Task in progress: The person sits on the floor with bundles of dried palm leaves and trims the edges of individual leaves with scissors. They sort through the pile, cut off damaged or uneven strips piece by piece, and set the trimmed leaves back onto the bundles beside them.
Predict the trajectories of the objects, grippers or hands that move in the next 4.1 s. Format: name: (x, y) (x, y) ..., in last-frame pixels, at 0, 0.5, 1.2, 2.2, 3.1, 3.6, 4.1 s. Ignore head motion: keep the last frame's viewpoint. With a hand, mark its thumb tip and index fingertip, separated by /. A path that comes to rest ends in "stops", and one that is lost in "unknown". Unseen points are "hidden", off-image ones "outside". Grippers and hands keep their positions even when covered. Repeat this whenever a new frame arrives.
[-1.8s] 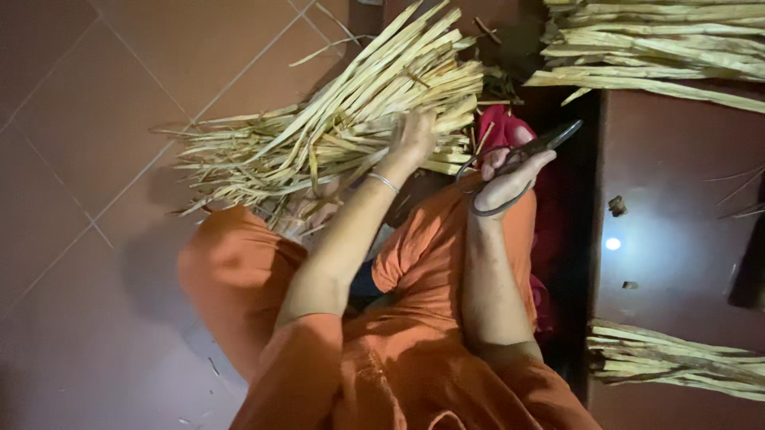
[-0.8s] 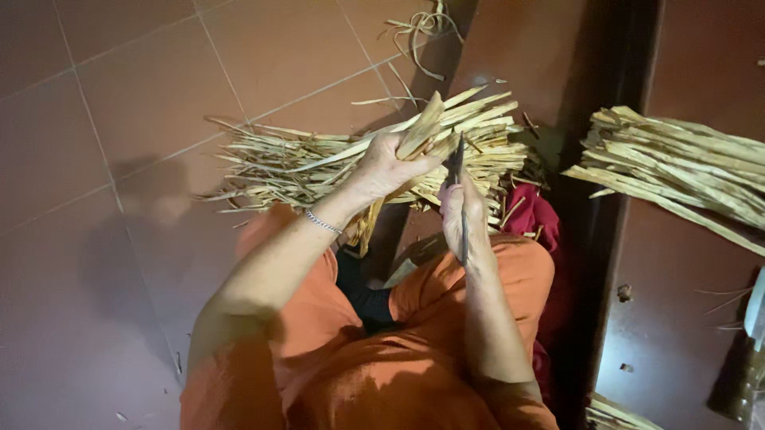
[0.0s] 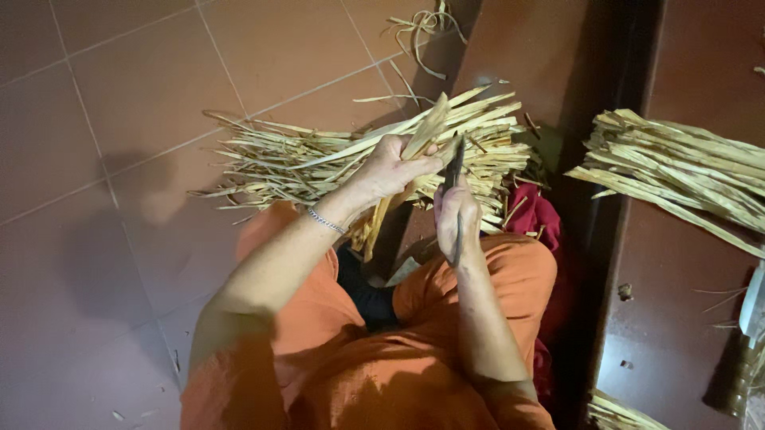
dark metal scissors: (454, 179) (457, 181) (506, 197) (561, 239) (516, 173) (484, 146) (439, 166)
small bunch of dried palm leaves: (403, 158) (406, 165) (330, 119) (425, 209) (409, 174) (405, 161) (387, 147)
left hand: (440, 166)/(437, 161) (440, 173)/(439, 168) (345, 94)/(324, 98) (444, 209)/(453, 209) (441, 180)/(437, 175) (433, 158)/(432, 148) (421, 139)/(418, 125)
right hand: (458, 185)/(440, 187) (458, 185)/(440, 196) (533, 189)/(486, 190) (566, 223)/(566, 214) (496, 173)/(499, 154) (458, 149)/(464, 133) (435, 166)/(427, 167)

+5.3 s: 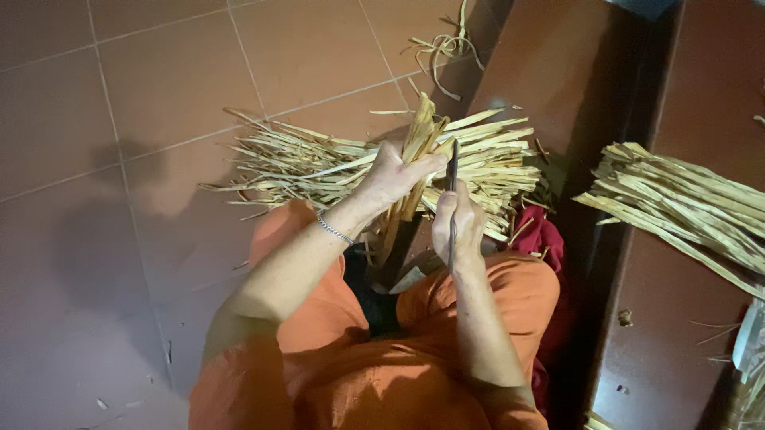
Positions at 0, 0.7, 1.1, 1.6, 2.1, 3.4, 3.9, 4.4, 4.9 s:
dark metal scissors: (452, 185) (518, 223) (542, 247) (556, 253) (531, 231) (484, 184) (473, 197) (464, 227) (464, 227)
small bunch of dried palm leaves: (410, 167) (344, 132) (377, 193) (396, 227) (432, 194) (400, 149) (400, 146) stops
left hand: (441, 163)/(434, 162) (335, 91)/(350, 97) unknown
right hand: (451, 189)/(444, 185) (553, 210)/(512, 215) (557, 231)/(532, 228) (558, 234)/(549, 230) (531, 213)/(519, 221) (474, 180)/(472, 181) (456, 202)/(489, 185) (443, 160)/(468, 124) unknown

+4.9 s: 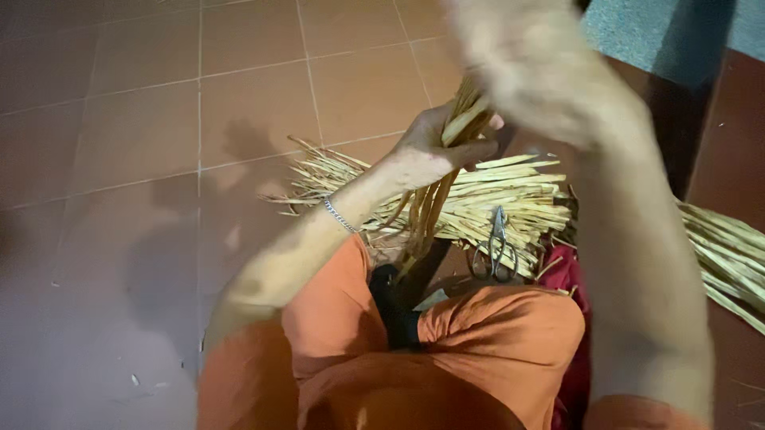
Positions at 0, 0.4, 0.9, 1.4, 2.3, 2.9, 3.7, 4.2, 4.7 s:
dark metal scissors: (495, 245) (495, 245) (495, 245) (495, 245) (495, 245) (504, 242) (521, 230) (474, 195) (494, 194)
small bunch of dried palm leaves: (442, 161) (436, 185) (417, 162) (337, 161) (416, 181) (402, 169) (397, 163) (406, 171) (403, 170)
left hand: (484, 152)/(494, 125) (475, 113)/(481, 99) unknown

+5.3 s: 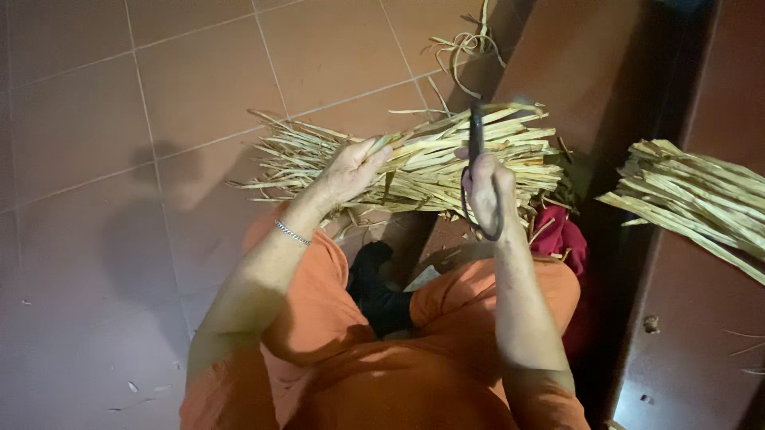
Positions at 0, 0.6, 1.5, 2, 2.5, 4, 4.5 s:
dark metal scissors: (477, 165) (474, 198) (467, 188) (485, 176) (450, 220) (467, 201) (470, 211)
small bunch of dried palm leaves: (373, 153) (356, 148) (347, 159) (346, 165) (339, 150) (326, 156) (361, 154)
left hand: (387, 152)/(394, 142) (367, 133)/(377, 125) (361, 139)/(364, 148) (359, 150)/(360, 156) (349, 126)/(361, 131) (338, 136)/(350, 113) (378, 132)/(378, 127)
right hand: (488, 152)/(461, 151) (490, 193)/(457, 175) (486, 176)/(448, 168) (504, 159)/(461, 158) (479, 209)/(423, 207) (452, 205)/(471, 198) (455, 216)/(482, 205)

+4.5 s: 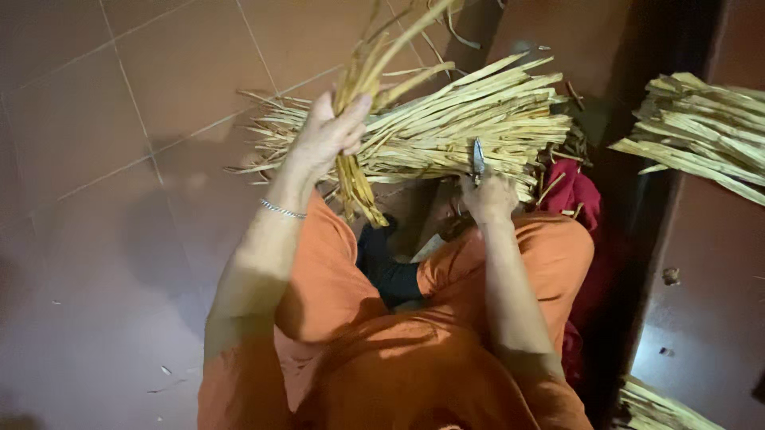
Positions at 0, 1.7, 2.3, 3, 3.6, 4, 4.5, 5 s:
small bunch of dried palm leaves: (353, 119) outside outside outside outside outside outside outside
left hand: (367, 93)/(368, 87) (686, 189)/(761, 161) (654, 179)/(661, 118) (608, 122)/(627, 130) (687, 61)/(656, 33) (717, 118)/(719, 103) (686, 89)/(658, 75) (560, 89)/(548, 74)
right hand: (461, 177)/(489, 161) outside (713, 263)/outside (729, 238)/outside (758, 204)/outside outside (733, 181)/outside (749, 186)/(757, 171)

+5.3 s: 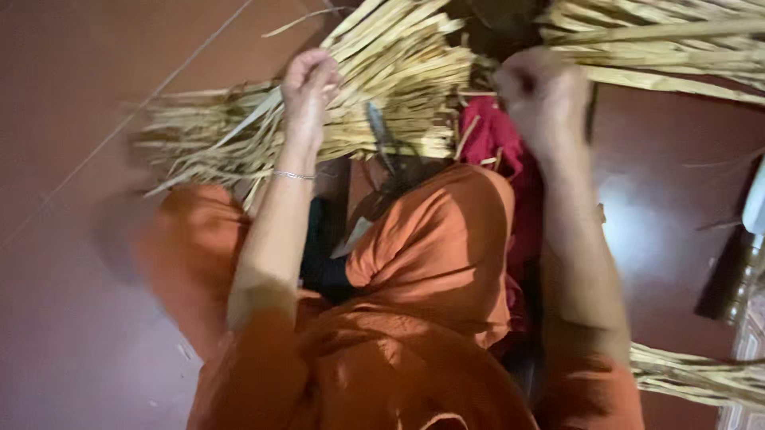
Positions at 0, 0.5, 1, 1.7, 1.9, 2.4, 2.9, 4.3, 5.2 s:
dark metal scissors: (386, 146) (386, 130) (401, 120) (452, 109) (484, 124) (473, 127) (440, 112) (400, 135) (435, 114)
few thin dried palm leaf strips: (347, 54) (347, 54) (326, 58) (332, 46) (330, 88) (346, 119) (360, 67) (365, 95) (365, 39)
left hand: (331, 59)/(329, 50) (330, 98)/(329, 86) (324, 74)/(311, 46) (323, 66)/(316, 47) (319, 124)/(319, 97) (351, 138)/(335, 118) (355, 51)/(346, 51) (381, 115)/(383, 110) (375, 24)/(357, 32)
right hand: (505, 82)/(503, 76) (383, 163)/(395, 133) (392, 128)/(410, 112) (453, 99)/(440, 93) (496, 101)/(483, 97) (512, 104)/(474, 104) (452, 99)/(424, 99) (398, 142)/(396, 142) (442, 106)/(415, 112)

